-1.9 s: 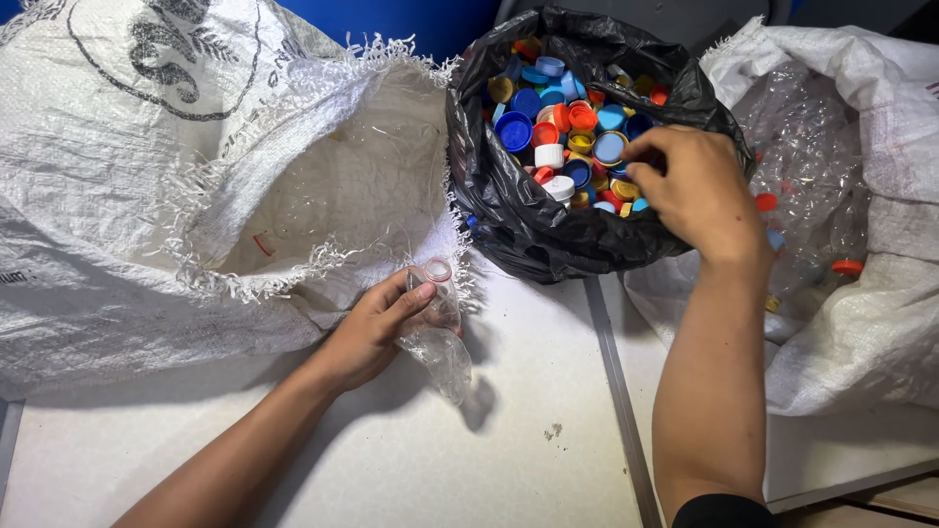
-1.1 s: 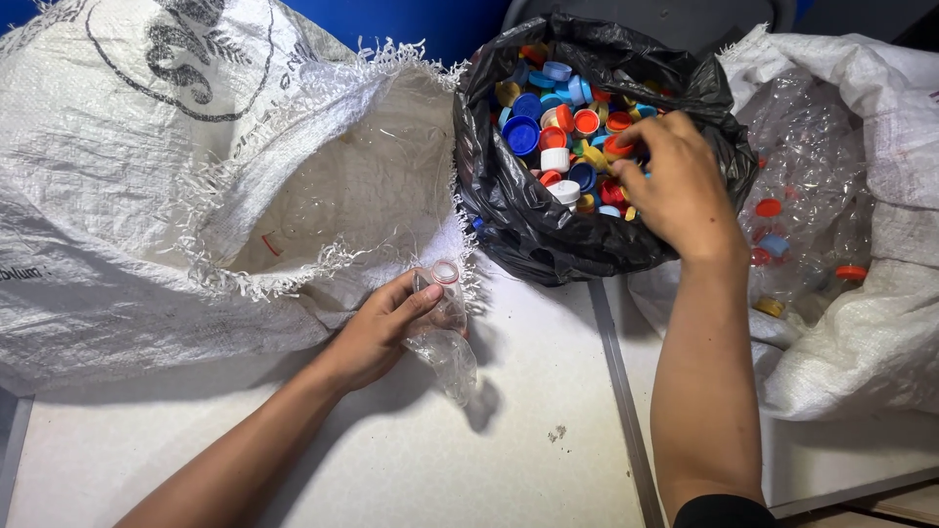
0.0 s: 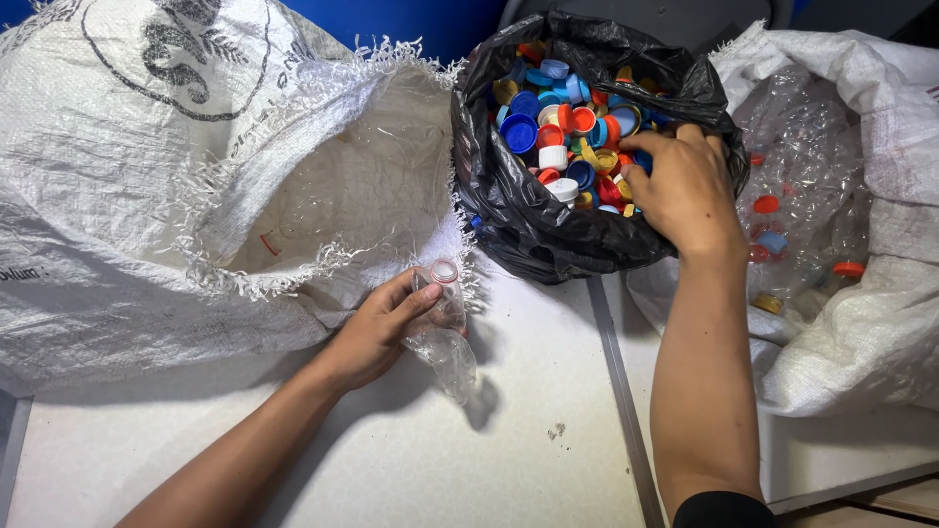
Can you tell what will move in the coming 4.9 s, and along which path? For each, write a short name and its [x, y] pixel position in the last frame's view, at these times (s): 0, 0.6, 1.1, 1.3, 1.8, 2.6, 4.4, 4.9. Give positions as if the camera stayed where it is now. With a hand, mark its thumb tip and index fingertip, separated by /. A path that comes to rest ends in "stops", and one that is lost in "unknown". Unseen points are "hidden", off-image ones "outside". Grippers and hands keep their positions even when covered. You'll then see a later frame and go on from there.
crumpled clear plastic bottle: [443, 336] [444, 337] [436, 342] [436, 349] [429, 352] [437, 340] [812, 194] hidden
red bottle cap: hidden hidden [527, 224] [471, 278] [450, 291] [459, 278] [849, 198] [772, 227]
right hand: [627, 167]/[627, 141] [617, 160]/[628, 147] [529, 237]/[523, 211] [475, 284]/[453, 261] [451, 287]/[425, 274] [426, 278]/[465, 283] [826, 189]/[874, 200] [812, 208]/[853, 223]

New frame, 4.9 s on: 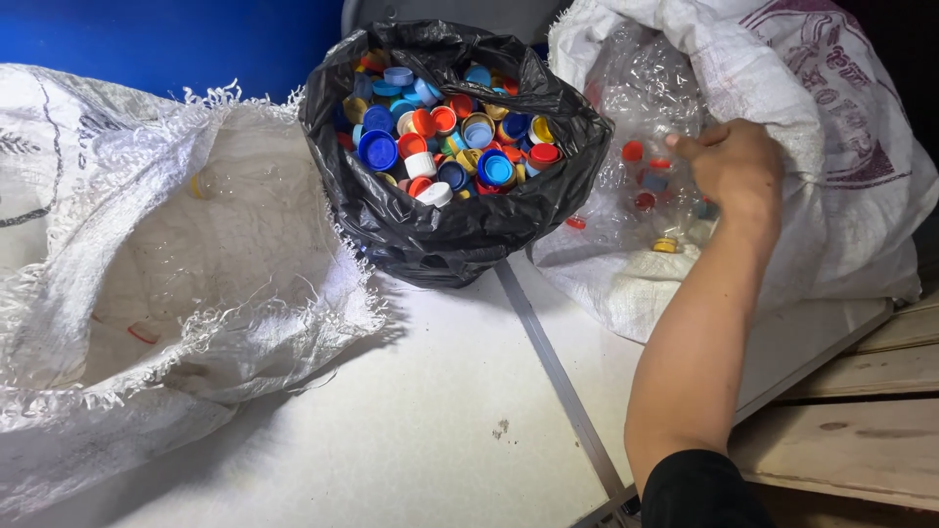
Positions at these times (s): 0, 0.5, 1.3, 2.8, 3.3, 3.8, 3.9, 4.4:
clear plastic bottle with red neck ring: hidden hidden hidden [359, 411] [370, 411] [343, 419] [338, 420] [329, 407]
orange-red bottle cap: hidden hidden hidden hidden hidden [471, 128] [466, 129] [412, 184]
right hand: [664, 147]/[702, 150] [632, 156]/[682, 121] [157, 252]/[209, 249] [411, 216]/[430, 182] [456, 149]/[431, 112] [463, 128]/[475, 103] [460, 132]/[460, 105] [412, 211]/[395, 178]

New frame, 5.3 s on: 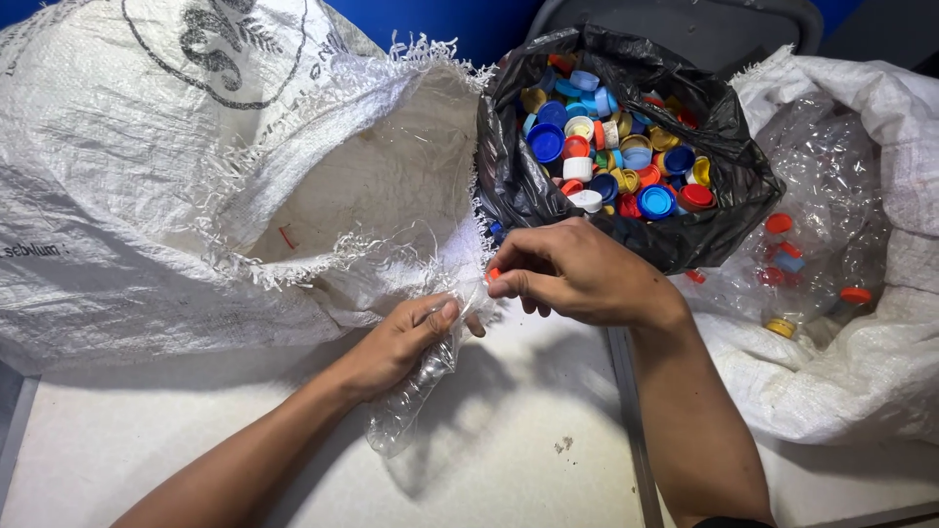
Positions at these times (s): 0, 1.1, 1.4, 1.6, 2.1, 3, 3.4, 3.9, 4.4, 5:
clear plastic bottle with red neck ring: [427, 365] [438, 361] [436, 358] [434, 367] [432, 365] outside [835, 223] [819, 227] [839, 220] hidden
orange-red bottle cap: [494, 274] [487, 267] [485, 265] [490, 279] hidden hidden [805, 263] [767, 268] hidden hidden
white woven sack with purple print: [851, 265] [851, 265] [851, 265] [851, 265] [851, 265] [851, 265] [851, 265] [851, 265] outside [937, 294]
left hand: [452, 307]/[478, 335] [451, 295]/[476, 308] [446, 296]/[474, 315] [449, 303]/[477, 326] [445, 300]/[474, 324] [432, 290]/[491, 297] [428, 291]/[489, 292] [497, 339]/[510, 327] [712, 388]/[720, 332] [721, 366]/[698, 358]
right hand: [493, 286]/[493, 280] [463, 234]/[501, 271] [483, 279]/[485, 255] [484, 297]/[495, 277] [459, 267]/[506, 294] outside [790, 288]/[818, 268] [759, 287]/[785, 262] [730, 300]/[744, 260] [749, 239]/[796, 198]

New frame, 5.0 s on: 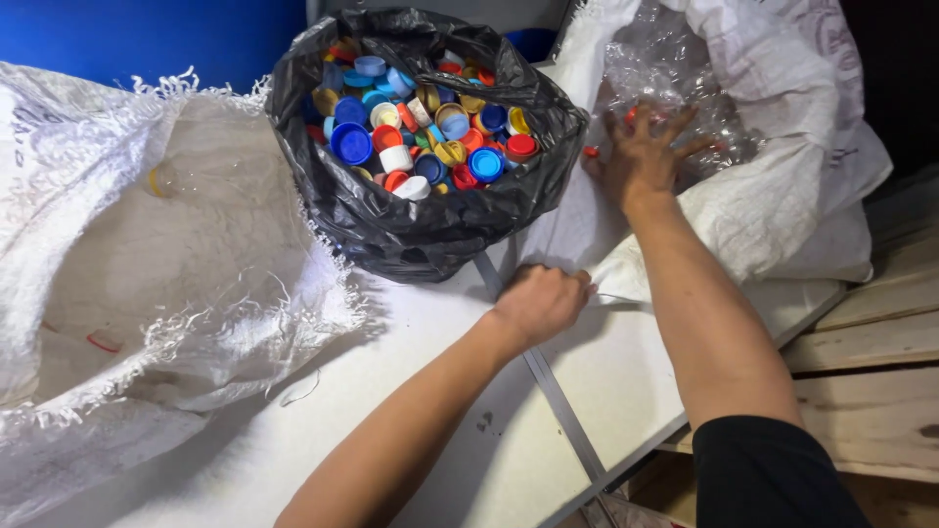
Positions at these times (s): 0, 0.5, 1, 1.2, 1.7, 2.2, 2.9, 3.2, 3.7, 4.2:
clear bottle with yellow neck ring: [202, 179] [202, 179] [202, 179] [202, 179] [202, 179] [202, 179] [264, 211] [295, 226] [354, 257] [355, 291]
white woven sack with purple print: [719, 164] [703, 157] [687, 164] [685, 165] [689, 165] [612, 185] stops
left hand: [593, 288]/[575, 287] [587, 292]/[568, 301] [589, 296]/[570, 308] [592, 300]/[571, 312] [605, 319]/[577, 291] [534, 337]/[534, 299] [402, 330]/[408, 333] [368, 307]/[375, 307] [232, 355]/[338, 327] [353, 313]/[353, 282]
right hand: [584, 157]/[609, 106] [617, 132]/[644, 99] [628, 130]/[642, 105] [625, 127]/[644, 108] [646, 139]/[646, 119] [604, 154]/[611, 145] [211, 211]/[194, 166] [218, 201]/[222, 187] [343, 270]/[339, 241] [370, 330]/[353, 262]

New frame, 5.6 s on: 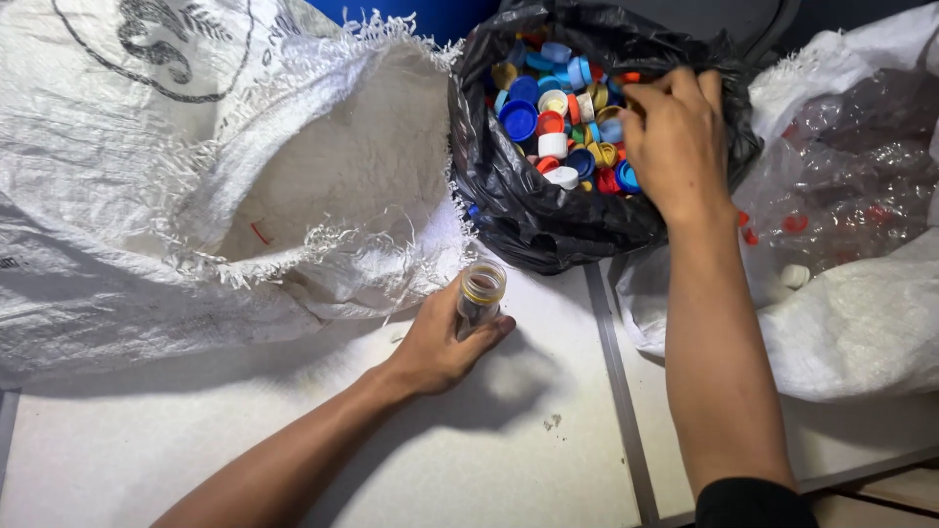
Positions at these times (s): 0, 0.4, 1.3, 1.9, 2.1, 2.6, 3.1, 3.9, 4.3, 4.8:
clear bottle with yellow neck ring: [477, 304] [476, 307] [476, 313] [480, 324] [481, 317] [486, 319] [479, 325] [486, 312] [492, 301] [483, 315]
wide yellow bottle cap: hidden [620, 116] [613, 138] [496, 304] [500, 294] [502, 296] [500, 303] [504, 280] [516, 272] [516, 270]
left hand: [510, 327]/[498, 308] [508, 329]/[494, 310] [507, 334]/[494, 314] [507, 344]/[507, 304] [509, 341]/[504, 306] [513, 337]/[501, 302] [506, 348]/[510, 308] [510, 333]/[495, 298] [509, 322]/[497, 289] [498, 349]/[490, 360]
right hand: [625, 118]/[628, 94] [616, 130]/[640, 114] [598, 170]/[610, 121] [504, 331]/[460, 292] [481, 328]/[486, 278] [497, 267]/[538, 285] [499, 328]/[484, 276] [485, 255]/[503, 261] [489, 261]/[486, 258] [504, 285]/[491, 271]

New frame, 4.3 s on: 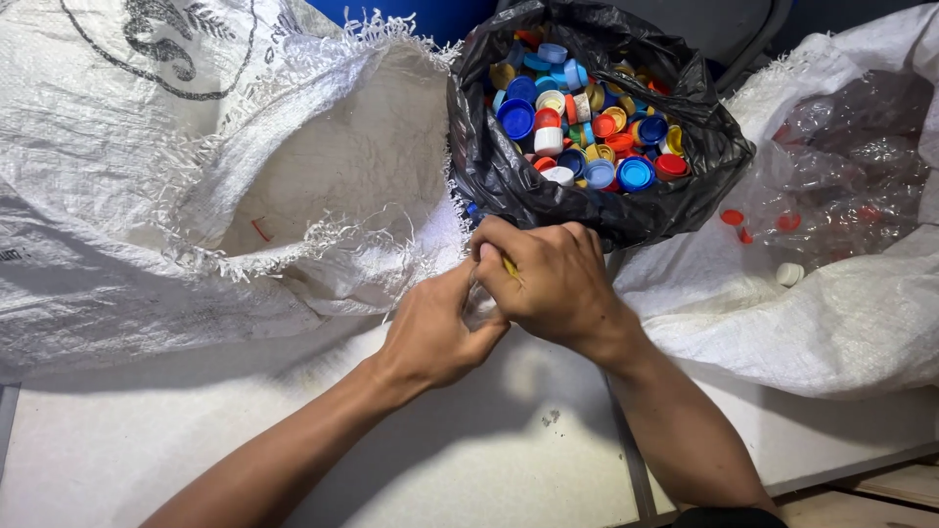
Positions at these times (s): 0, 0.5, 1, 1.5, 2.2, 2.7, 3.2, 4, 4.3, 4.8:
clear bottle with yellow neck ring: [484, 296] [476, 311] [473, 284] [483, 288] [843, 195] [759, 240] stops
wide yellow bottle cap: [509, 267] [509, 265] [510, 263] [510, 262] [835, 215] [717, 235] stops
small clear plastic bottle: hidden hidden hidden hidden hidden hidden hidden [426, 237] [490, 283] [483, 294]
left hand: [503, 318]/[491, 284] [491, 345]/[483, 356] [497, 300]/[468, 287] [510, 315]/[485, 267] [517, 336]/[518, 277] [520, 336]/[518, 315] [501, 337]/[508, 315] [477, 294]/[502, 293] [471, 274]/[500, 264] [491, 308]/[516, 271]
right hand: [480, 256]/[478, 253] [495, 281]/[482, 266] [490, 235]/[480, 238] [489, 244]/[504, 242] [792, 231]/[835, 196] [735, 198]/[796, 158] [329, 171]/[334, 145] [409, 240]/[428, 196] [479, 301]/[499, 258] [616, 133]/[623, 107]

